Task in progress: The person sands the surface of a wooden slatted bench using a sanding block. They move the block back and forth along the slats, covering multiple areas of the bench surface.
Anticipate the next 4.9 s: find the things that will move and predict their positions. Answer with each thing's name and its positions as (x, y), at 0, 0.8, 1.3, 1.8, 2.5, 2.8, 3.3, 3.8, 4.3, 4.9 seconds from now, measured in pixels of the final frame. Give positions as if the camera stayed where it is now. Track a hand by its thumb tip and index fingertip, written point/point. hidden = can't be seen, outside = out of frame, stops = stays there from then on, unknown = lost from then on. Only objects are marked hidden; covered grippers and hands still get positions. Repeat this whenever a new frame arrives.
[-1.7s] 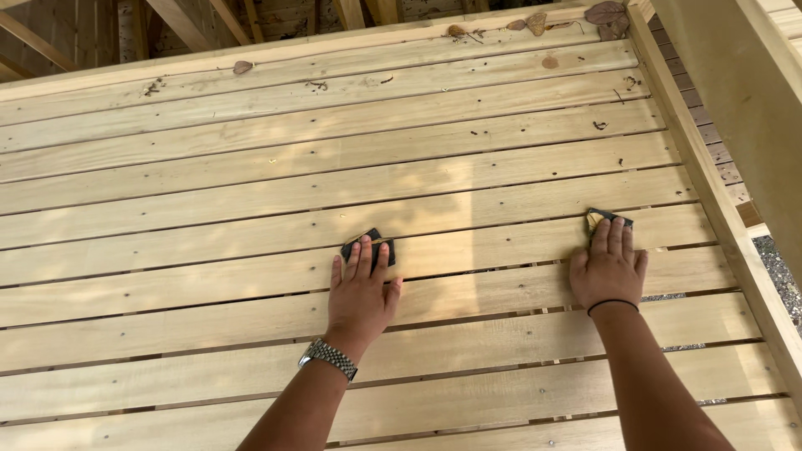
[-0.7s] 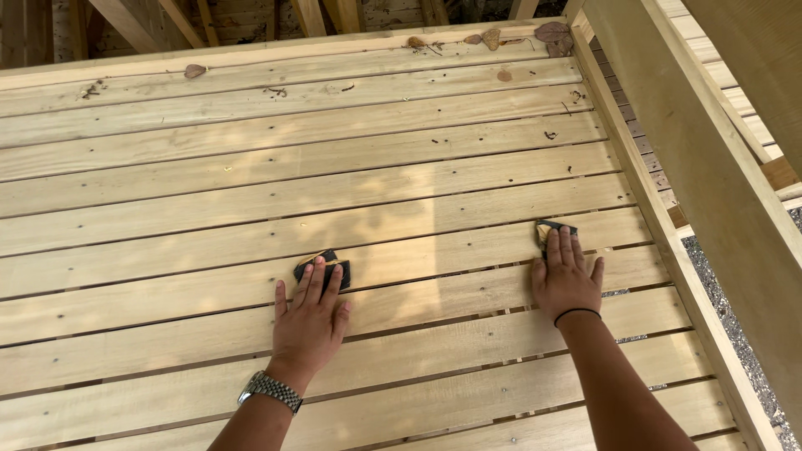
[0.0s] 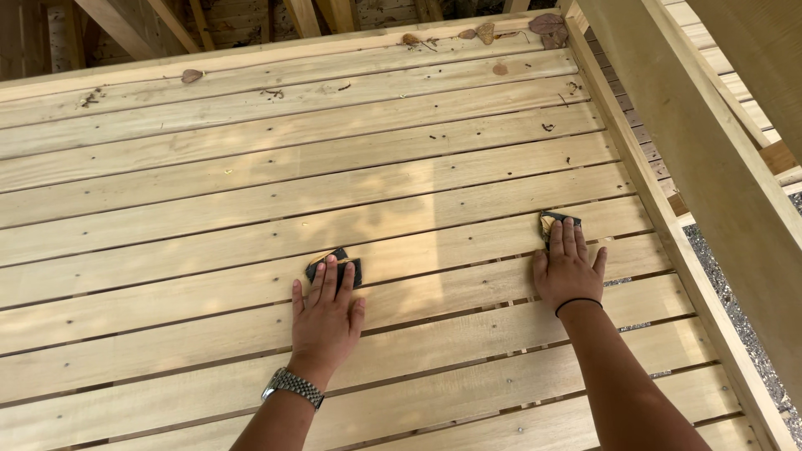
folded black and yellow sandpaper: (333, 268) (365, 263) (327, 266) (325, 267) (368, 261) (404, 248) stops
folded black and yellow sandpaper: (559, 225) (466, 240) (551, 229) (576, 221) (564, 212) (517, 228) (525, 221) (574, 207) (603, 210) (620, 213)
left hand: (360, 299)/(349, 264) (393, 296)/(380, 261) (363, 294)/(349, 261) (356, 295)/(346, 260) (397, 293)/(387, 258) (430, 284)/(420, 246) stops
right hand: (537, 247)/(560, 219) (455, 273)/(471, 239) (516, 252)/(536, 222) (543, 239)/(570, 215) (518, 236)/(553, 211) (503, 257)/(520, 225) (516, 250)/(535, 218) (556, 232)/(581, 203) (555, 235)/(598, 211) (565, 225)/(610, 212)

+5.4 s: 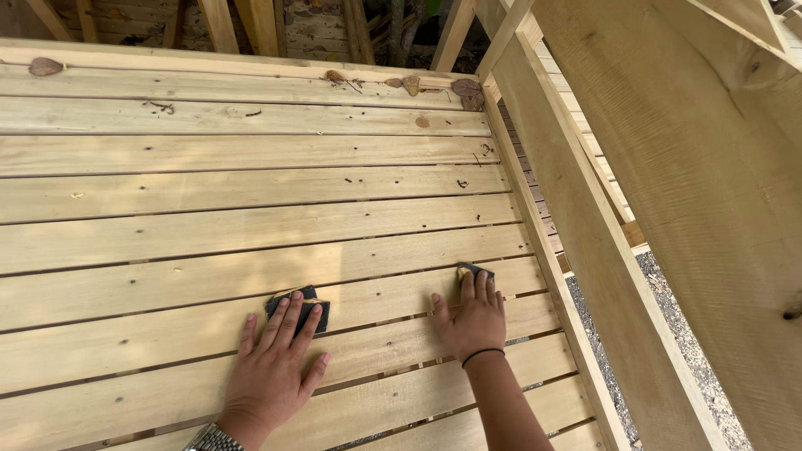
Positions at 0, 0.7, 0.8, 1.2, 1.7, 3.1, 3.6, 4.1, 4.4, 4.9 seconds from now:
folded black and yellow sandpaper: (475, 276) (523, 267) (520, 272) (521, 270) (515, 283) (510, 282) (494, 282) (416, 292) (359, 310) (355, 322)
right hand: (447, 293)/(483, 272) (488, 281)/(519, 266) (483, 285)/(515, 271) (486, 282)/(513, 271) (489, 290)/(515, 274) (479, 295)/(509, 276) (464, 301)/(494, 277) (397, 315)/(418, 285) (347, 342)/(365, 305) (340, 350)/(358, 311)

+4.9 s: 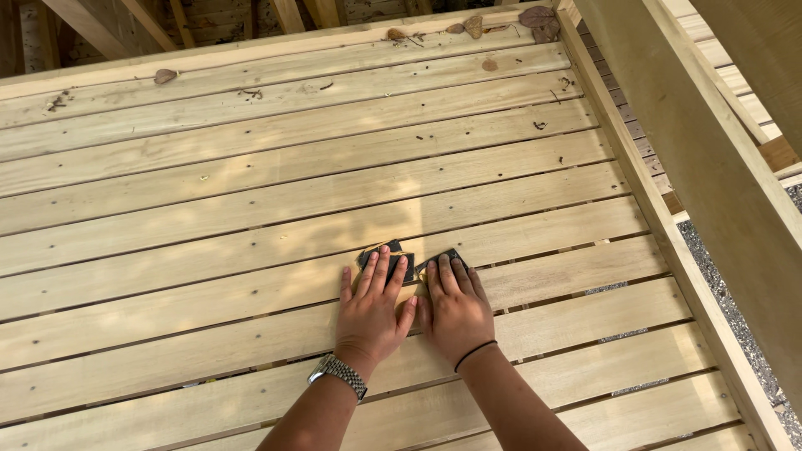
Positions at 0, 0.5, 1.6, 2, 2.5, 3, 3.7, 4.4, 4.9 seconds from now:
folded black and yellow sandpaper: (386, 262) (385, 265) (275, 290) (287, 293) (301, 295) (292, 298) (266, 312) (162, 321) (153, 318)
folded black and yellow sandpaper: (440, 267) (430, 263) (488, 240) (411, 261) (361, 284) (387, 273) (330, 289) (298, 291) (227, 304)
left hand: (415, 299)/(402, 259) (404, 300)/(402, 261) (303, 318)/(296, 284) (306, 326)/(302, 292) (320, 330)/(314, 296) (315, 327)/(304, 293) (284, 347)/(278, 311) (185, 356)/(185, 314) (161, 357)/(164, 318)
right hand: (428, 292)/(442, 257) (414, 294)/(425, 257) (463, 270)/(484, 238) (398, 292)/(413, 256) (342, 321)/(359, 278) (358, 310)/(387, 267) (311, 330)/(332, 285) (286, 325)/(310, 286) (222, 341)/(244, 297)

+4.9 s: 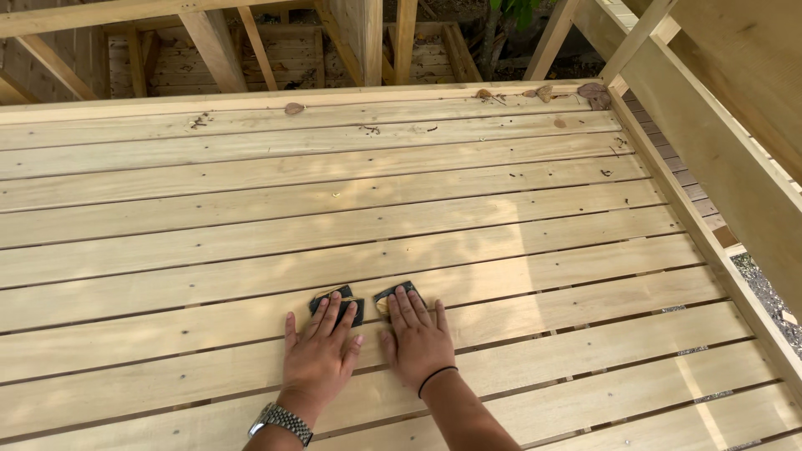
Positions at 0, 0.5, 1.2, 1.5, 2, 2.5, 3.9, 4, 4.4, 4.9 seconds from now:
folded black and yellow sandpaper: (337, 306) (329, 300) (328, 308) (266, 316) (322, 310) (337, 305) (236, 286) (204, 289) (286, 273) (264, 267)
folded black and yellow sandpaper: (396, 298) (390, 295) (394, 298) (469, 280) (416, 296) (397, 293) (459, 247) (489, 242) (364, 259) (325, 260)
left hand: (350, 340)/(341, 308) (351, 327)/(337, 298) (351, 336)/(339, 306) (296, 339)/(285, 311) (342, 339)/(330, 311) (365, 337)/(348, 304) (263, 310)/(255, 283) (237, 309)/(224, 283) (295, 300)/(291, 270) (281, 291)/(273, 264)
right hand: (397, 330)/(407, 294) (382, 324)/(399, 289) (376, 332)/(399, 296) (449, 303)/(466, 274) (408, 327)/(422, 292) (383, 327)/(401, 290) (441, 269)/(457, 243) (461, 258)/(483, 235) (364, 283)/(374, 252) (325, 285)/(336, 255)

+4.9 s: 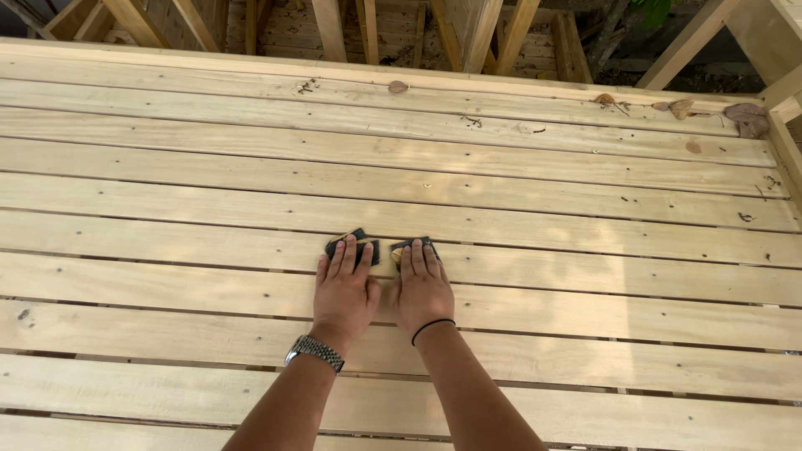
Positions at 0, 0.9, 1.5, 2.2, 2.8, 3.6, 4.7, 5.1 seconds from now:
folded black and yellow sandpaper: (352, 248) (275, 250) (358, 260) (491, 266) (591, 283) (572, 277) (606, 261) (581, 259)
folded black and yellow sandpaper: (412, 253) (554, 261) (636, 282) (700, 278) (786, 281) (743, 270) outside (671, 274)
left hand: (365, 277)/(361, 247) (297, 274)/(294, 244) (377, 288)/(376, 257) (518, 294)/(504, 264) (622, 322)/(599, 280) (605, 319)/(579, 276) (645, 298)/(615, 251) (629, 296)/(585, 256)
right hand: (409, 279)/(423, 250) (530, 280)/(545, 252) (607, 295)/(623, 272) (679, 293)/(694, 269) (756, 293)/(769, 271) (712, 288)/(734, 268) outside (673, 301)/(679, 271)

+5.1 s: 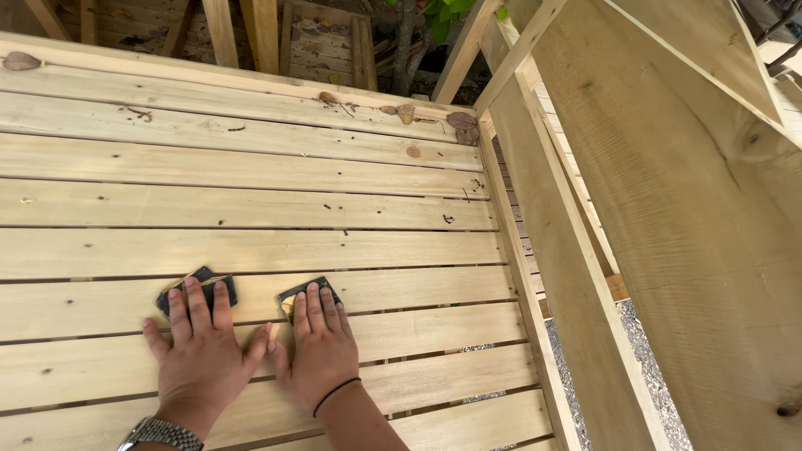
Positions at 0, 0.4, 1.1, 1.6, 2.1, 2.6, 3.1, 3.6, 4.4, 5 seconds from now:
folded black and yellow sandpaper: (307, 297) (494, 273) (495, 277) (498, 290) (436, 290) (351, 280) (334, 289) (464, 284) (351, 283) (398, 275)
left hand: (263, 329)/(214, 286) (275, 329)/(232, 281) (275, 333)/(240, 285) (276, 332)/(242, 280) (270, 328)/(242, 278) (269, 331)/(244, 281) (264, 333)/(237, 286) stops
right hand: (294, 332)/(327, 291) (465, 285)/(496, 266) (472, 293)/(499, 273) (473, 300)/(500, 280) (419, 312)/(447, 283) (332, 312)/(362, 276) (309, 323)/(344, 284) (425, 292)/(455, 275) (328, 309)/(358, 279) (366, 294)/(397, 271)

